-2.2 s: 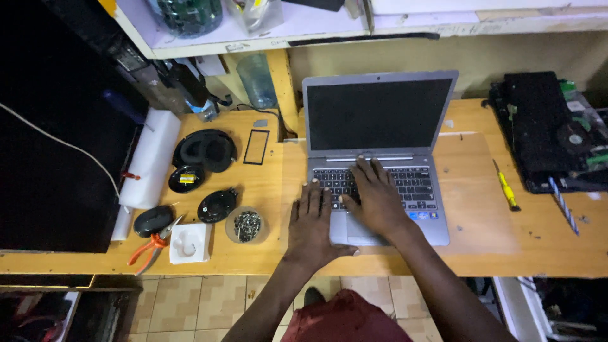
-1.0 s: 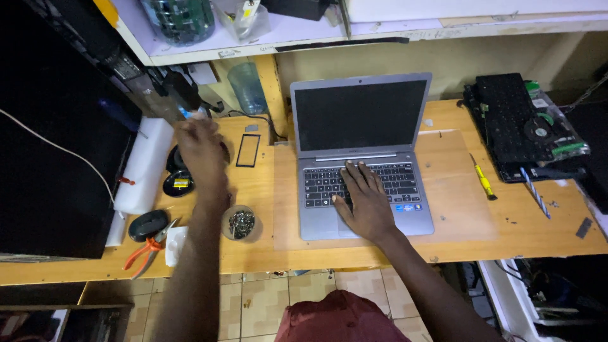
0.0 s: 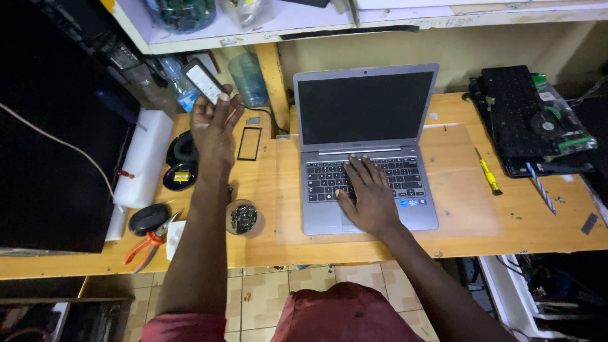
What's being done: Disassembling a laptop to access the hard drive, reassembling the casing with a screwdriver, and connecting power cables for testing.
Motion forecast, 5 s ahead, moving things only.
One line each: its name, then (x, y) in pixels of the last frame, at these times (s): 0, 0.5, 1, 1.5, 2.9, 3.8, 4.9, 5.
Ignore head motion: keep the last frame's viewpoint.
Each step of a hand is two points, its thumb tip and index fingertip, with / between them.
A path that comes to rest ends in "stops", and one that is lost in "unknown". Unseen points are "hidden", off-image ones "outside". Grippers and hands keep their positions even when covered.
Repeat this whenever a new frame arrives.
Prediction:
small black power adapter with white label and thin cable: (204, 82) (194, 97) (183, 110) (179, 115) (155, 142) outside (57, 137) (93, 131)
left hand: (227, 94)/(214, 88) (219, 111)/(204, 102) (202, 126)/(195, 110) (185, 135)/(186, 113) (163, 167)/(164, 140) outside outside outside
right hand: (338, 192)/(344, 167) (338, 196)/(344, 170) (336, 196)/(343, 170) (336, 197)/(343, 171) (197, 165)/(200, 153) (48, 179)/(69, 184) unknown

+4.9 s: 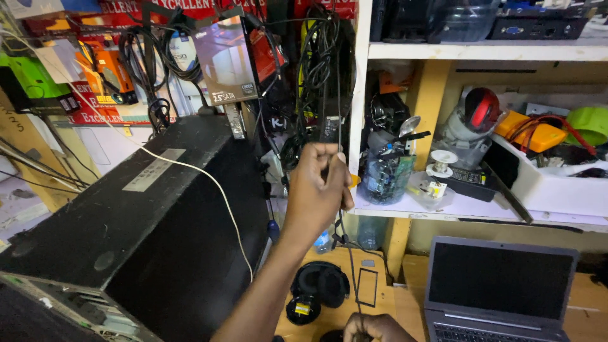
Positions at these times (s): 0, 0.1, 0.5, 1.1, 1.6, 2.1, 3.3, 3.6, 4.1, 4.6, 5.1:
small black power adapter with white label and thin cable: (353, 280) (355, 275) (382, 256) (378, 260) (364, 312) (307, 264) (337, 247) (347, 304) (295, 248) (312, 260) (320, 272)
2.5-inch SATA drive box: (228, 60) (228, 60) (228, 60) (228, 60) (228, 60) (228, 60) (228, 60) (228, 60) (227, 65) (215, 70) (186, 50)
left hand: (342, 157)/(340, 153) (343, 163)/(341, 160) (325, 120)/(330, 122) (309, 23)/(330, 9) outside (338, 47)/(353, 14) outside outside/(258, 3) (239, 12)/outside (256, 42)/outside (216, 24)/(200, 3)

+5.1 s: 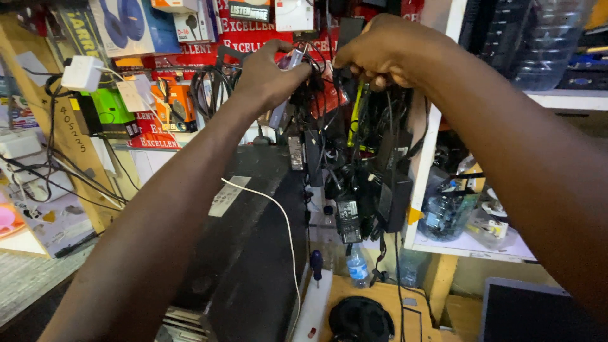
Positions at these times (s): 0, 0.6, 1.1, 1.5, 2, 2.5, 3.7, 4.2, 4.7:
small black power adapter with white label and thin cable: (400, 304) (318, 274) (398, 287) (383, 319) (384, 321) (374, 314) (368, 303) stops
2.5-inch SATA drive box: (285, 90) (275, 88) (287, 100) (287, 100) (287, 94) (304, 99) (225, 160) stops
bunch of black laptop chargers with coiled cables: (302, 152) (302, 152) (302, 152) (302, 152) (302, 152) (302, 152) (302, 152) (293, 133) (292, 143)
left hand: (308, 69)/(289, 51) (310, 70)/(278, 46) (309, 39)/(288, 36) (305, 35)/(292, 44) (287, 33)/(282, 42) (298, 85)/(274, 64) (291, 78)/(275, 83) (289, 68)/(289, 72) (299, 81)/(294, 81)
right hand: (332, 60)/(354, 67) (376, 59)/(375, 47) (368, 45)/(378, 53) (371, 25)/(375, 41) (356, 21)/(366, 30) (335, 32)/(350, 46) (317, 36)/(329, 43) (317, 46)/(319, 48) (354, 6)/(355, 23)

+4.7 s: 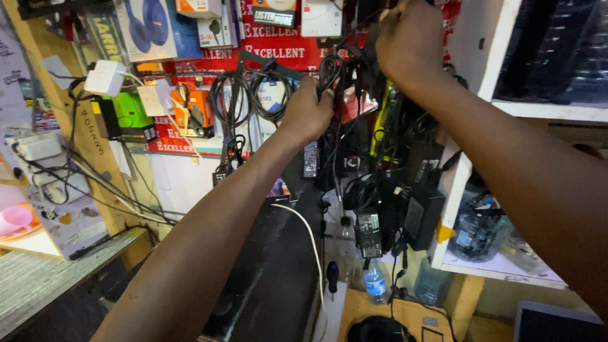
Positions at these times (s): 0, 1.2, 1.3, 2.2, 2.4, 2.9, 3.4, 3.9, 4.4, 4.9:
small black power adapter with white label and thin cable: (395, 332) (387, 305) (386, 305) (387, 320) (395, 327) (401, 332) outside outside outside outside
bunch of black laptop chargers with coiled cables: (317, 155) (321, 161) (321, 161) (323, 157) (340, 163) (427, 173) (443, 158) (386, 127) (354, 147) (348, 156)
left hand: (329, 91)/(323, 90) (337, 58)/(326, 64) (335, 51)/(321, 56) (329, 39)/(317, 55) (332, 37)/(329, 50) (336, 35)/(333, 36) (312, 34)/(306, 38) (312, 162)/(307, 161) (352, 109)/(337, 91) (331, 142)/(325, 130)
right hand: (391, 13)/(391, 30) (369, 29)/(363, 36) (362, 39)/(359, 41) (318, 93)/(336, 96) (336, 82)/(346, 76) (427, 46)/(435, 27) (442, 32)/(452, 13) (351, 43)/(353, 46) (314, 86)/(316, 76) (327, 115)/(339, 94)

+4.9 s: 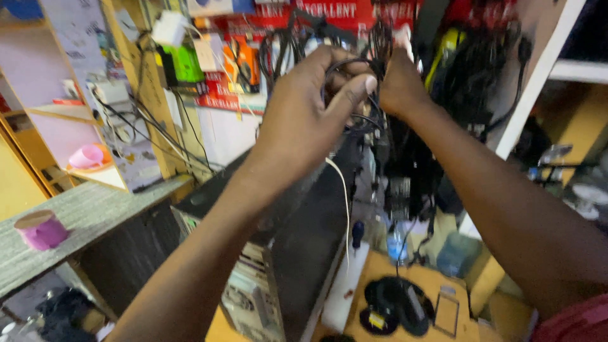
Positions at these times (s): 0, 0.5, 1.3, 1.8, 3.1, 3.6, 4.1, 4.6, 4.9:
small black power adapter with white label and thin cable: (414, 306) (436, 299) (450, 297) (433, 294) outside outside outside outside outside
left hand: (370, 83)/(367, 74) (420, 261)/(418, 253) (418, 234)/(405, 222) (421, 213)/(427, 229) (483, 319)/(485, 310) (480, 325)/(473, 316) (488, 319)/(483, 316) outside/(526, 335) outside
right hand: (369, 75)/(384, 54) (389, 213)/(375, 199) (472, 202)/(460, 181) (493, 285)/(470, 268) outside outside outside outside outside

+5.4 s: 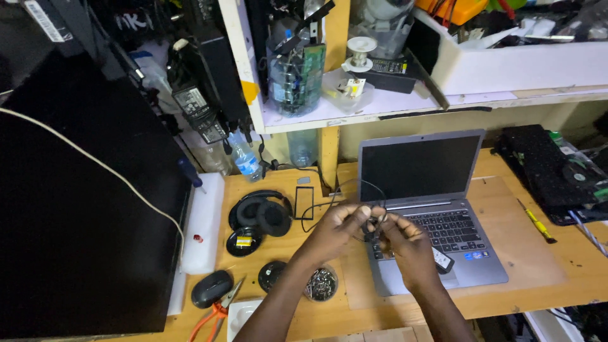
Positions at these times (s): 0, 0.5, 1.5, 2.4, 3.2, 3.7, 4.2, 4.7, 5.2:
small black power adapter with white label and thin cable: (439, 258) (438, 257) (420, 252) (461, 238) (410, 234) (384, 228) (337, 235) stops
black mains power cord: (302, 168) (302, 168) (302, 168) (302, 168) (302, 167) (304, 178) (306, 181) (281, 151) (271, 140)
left hand: (368, 209)/(383, 208) (377, 235)/(381, 213) (339, 201)/(350, 192) (396, 207)/(395, 210) (292, 167)/(293, 170) (289, 166)/(294, 168) (315, 196)/(307, 180) (285, 170)/(290, 169) (279, 144)/(282, 139)
right hand: (385, 220)/(376, 219) (380, 219)/(377, 218) (453, 225)/(448, 224) (451, 195)/(440, 195) (403, 204)/(411, 195) (387, 200)/(387, 192) (302, 170)/(302, 178) (294, 138)/(289, 139) (318, 186)/(318, 194)

